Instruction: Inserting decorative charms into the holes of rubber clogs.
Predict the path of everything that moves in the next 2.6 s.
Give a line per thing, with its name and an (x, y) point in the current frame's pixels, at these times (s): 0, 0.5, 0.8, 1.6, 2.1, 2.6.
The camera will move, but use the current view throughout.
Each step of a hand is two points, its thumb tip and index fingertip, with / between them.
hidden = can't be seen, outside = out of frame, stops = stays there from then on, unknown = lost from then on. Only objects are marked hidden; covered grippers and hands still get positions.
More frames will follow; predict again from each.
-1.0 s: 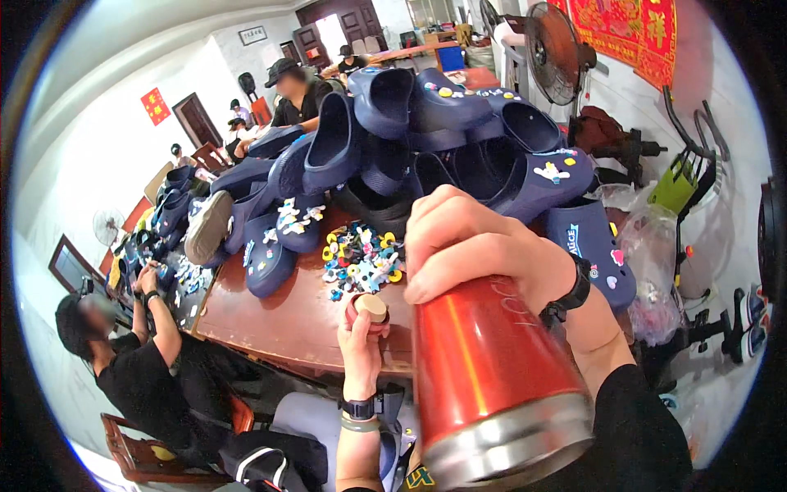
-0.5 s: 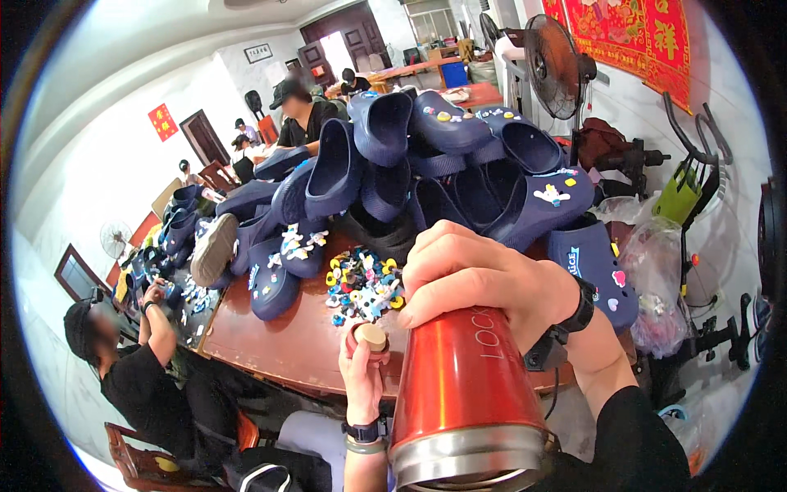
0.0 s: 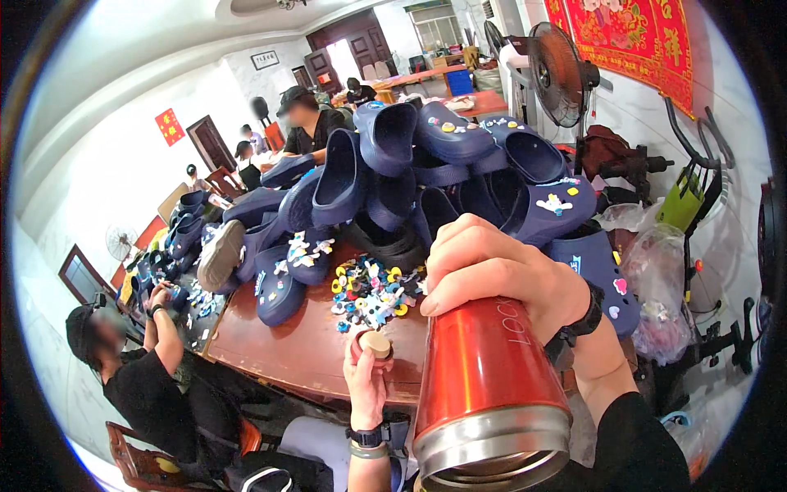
red metal thermos bottle: (489, 367) (505, 356) (496, 390) (561, 423) (534, 459) (505, 418)
right hand: (457, 353)/(429, 305) (471, 350)/(438, 285) (481, 401)/(433, 343) (535, 405)/(489, 382) (503, 438)/(452, 417) (478, 401)/(440, 368)

